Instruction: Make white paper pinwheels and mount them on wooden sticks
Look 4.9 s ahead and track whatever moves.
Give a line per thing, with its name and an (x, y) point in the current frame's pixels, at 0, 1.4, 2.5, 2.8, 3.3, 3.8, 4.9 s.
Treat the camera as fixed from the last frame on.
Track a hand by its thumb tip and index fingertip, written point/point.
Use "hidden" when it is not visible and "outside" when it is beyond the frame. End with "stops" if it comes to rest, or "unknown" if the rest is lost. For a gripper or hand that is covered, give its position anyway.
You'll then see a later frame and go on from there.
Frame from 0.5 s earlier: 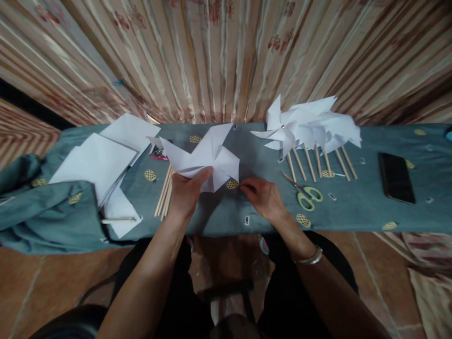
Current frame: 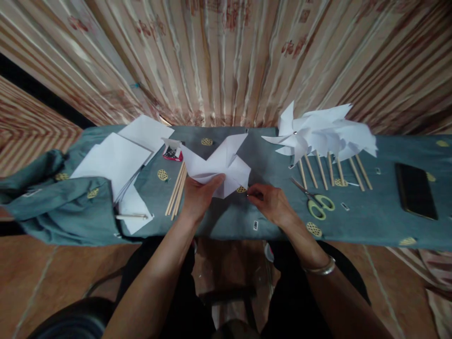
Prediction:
white paper pinwheel: (222, 171) (243, 178) (241, 180) (241, 179) (245, 180) (249, 182) (250, 183)
small metal thumbtack: (247, 195) (251, 185) (249, 186) (249, 185) (251, 185) (252, 187) (254, 188)
left hand: (226, 174)/(221, 169) (251, 183)/(245, 175) (249, 186)/(245, 177) (249, 186)/(244, 177) (250, 186)/(246, 175) (252, 188)/(247, 179) (252, 189)/(250, 183)
right hand: (250, 197)/(246, 196) (254, 187)/(254, 187) (250, 188)/(252, 189) (250, 188)/(253, 189) (252, 187)/(263, 165) (254, 188)/(267, 163) (255, 191)/(253, 190)

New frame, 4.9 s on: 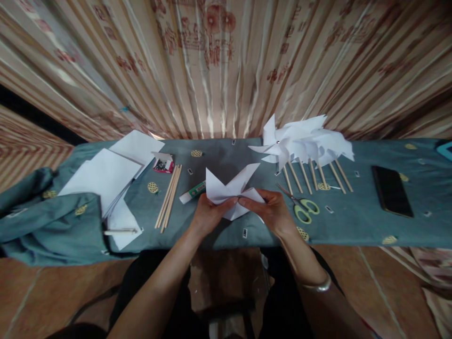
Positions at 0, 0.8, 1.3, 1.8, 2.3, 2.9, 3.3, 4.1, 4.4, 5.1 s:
white paper pinwheel: (236, 193) (235, 191) (236, 191) (243, 190) (245, 193) (244, 193) (245, 192) (243, 193) (243, 193) (239, 190)
left hand: (237, 199)/(236, 193) (236, 197)/(236, 195) (236, 194)/(235, 194) (238, 191)/(242, 190) (237, 195)/(245, 191) (237, 195)/(241, 191) (236, 196)/(242, 190) (235, 196)/(242, 192) (236, 197)/(242, 193) (235, 193)/(237, 194)
right hand: (239, 201)/(239, 199) (237, 198)/(238, 195) (238, 195)/(239, 193) (241, 193)/(241, 189) (242, 196)/(245, 192) (241, 194)/(241, 193) (243, 193)/(242, 193) (241, 195)/(240, 192) (241, 195)/(241, 194) (240, 193)/(242, 190)

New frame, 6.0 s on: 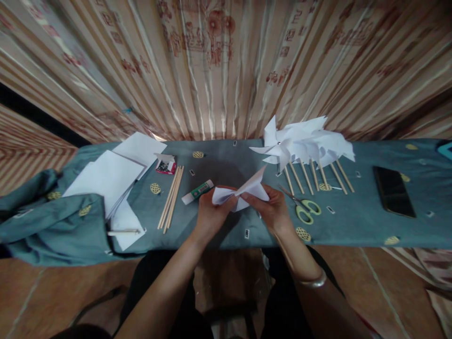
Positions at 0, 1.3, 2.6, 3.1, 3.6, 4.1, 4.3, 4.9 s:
white paper pinwheel: (240, 192) (231, 205) (235, 232) (225, 197) (222, 207) (223, 219) (226, 217) (225, 222)
left hand: (237, 196)/(237, 194) (231, 209)/(229, 205) (230, 225)/(235, 230) (216, 199)/(214, 186) (187, 190)/(188, 181) (175, 184)/(179, 182) (179, 189)/(180, 184) (177, 190)/(178, 192)
right hand: (241, 196)/(243, 193) (237, 216)/(236, 209) (237, 229)/(236, 232) (228, 199)/(227, 194) (227, 208)/(222, 203) (230, 218)/(224, 216) (234, 218)/(227, 215) (231, 224)/(226, 218)

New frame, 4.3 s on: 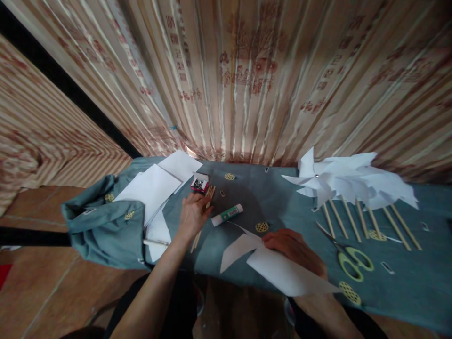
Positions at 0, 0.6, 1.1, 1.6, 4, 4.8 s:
white paper pinwheel: (264, 252) (262, 257) (266, 257) (296, 292) (282, 256) (269, 232)
wooden stick: (207, 209) (207, 212) (208, 209) (245, 237) hidden (239, 279)
left hand: (210, 206)/(211, 202) (209, 208)/(208, 210) (210, 205)/(214, 203) (250, 237)/(250, 236) (264, 263)/(257, 249) (260, 262)/(252, 260)
right hand: (273, 256)/(266, 250) (268, 261)/(264, 253) (272, 260)/(267, 255) (328, 273)/(291, 276) (280, 252)/(279, 252) (272, 233)/(270, 230)

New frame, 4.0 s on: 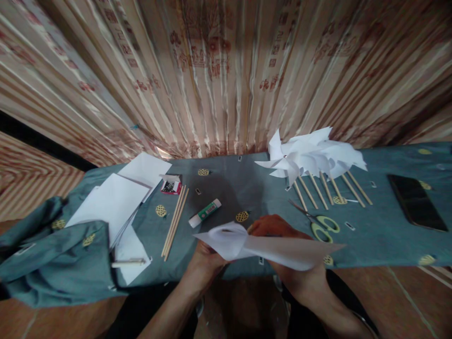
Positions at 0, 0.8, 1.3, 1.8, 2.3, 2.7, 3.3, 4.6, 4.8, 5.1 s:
white paper pinwheel: (254, 247) (244, 223) (231, 233) (232, 249) (237, 250) stops
wooden stick: hidden (221, 279) (216, 306) (230, 321) (237, 322) (243, 320) (244, 322) (259, 309) (250, 316) (250, 316)
left hand: (241, 256)/(235, 243) (239, 255)/(233, 255) (233, 277)/(227, 271) (240, 299)/(232, 285) (249, 306)/(237, 283) (246, 297)/(244, 290) (242, 291)/(246, 291) (254, 284)/(257, 285) (249, 289)/(253, 289) (249, 290)/(253, 287)
right hand: (251, 244)/(251, 243) (246, 224)/(246, 221) (234, 239)/(233, 229) (233, 249)/(239, 241) (240, 251)/(246, 242) (239, 251)/(247, 244) (240, 251)/(246, 243) (239, 251)/(241, 238) stops

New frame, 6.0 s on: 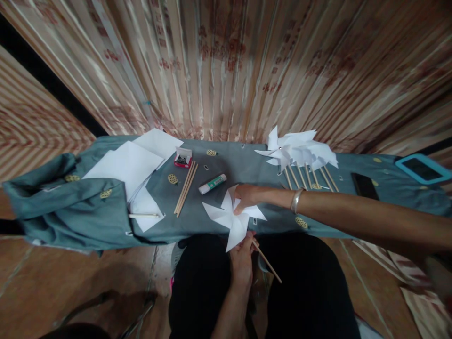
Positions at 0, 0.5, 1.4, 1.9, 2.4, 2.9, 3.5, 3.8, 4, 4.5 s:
white paper pinwheel: (234, 214) (239, 213) (241, 152) (242, 141) (247, 148) (255, 150) (256, 150) (256, 153) (257, 155) (249, 150)
small metal thumbtack: hidden hidden (242, 151) (242, 141) (247, 148) (254, 150) (255, 150) (256, 153) (257, 155) (248, 150)
wooden stick: (258, 249) (258, 255) (251, 190) (244, 177) (244, 184) (251, 183) (254, 183) (252, 185) (252, 188) (249, 182)
left hand: (254, 231)/(254, 234) (258, 236)/(255, 237) (257, 173)/(252, 175) (249, 175)/(244, 175) (249, 186)/(246, 183) (257, 186)/(252, 184) (260, 187)/(255, 183) (258, 190)/(253, 186) (258, 192)/(253, 188) (255, 185)/(251, 183)
right hand: (236, 215)/(238, 206) (239, 214)/(245, 212) (250, 200)/(245, 210) (238, 193)/(236, 200) (266, 168)/(262, 170) (270, 168)/(268, 174) (261, 174)/(258, 181) (295, 162)/(287, 165) (287, 164)/(283, 162) (272, 170)/(271, 167)

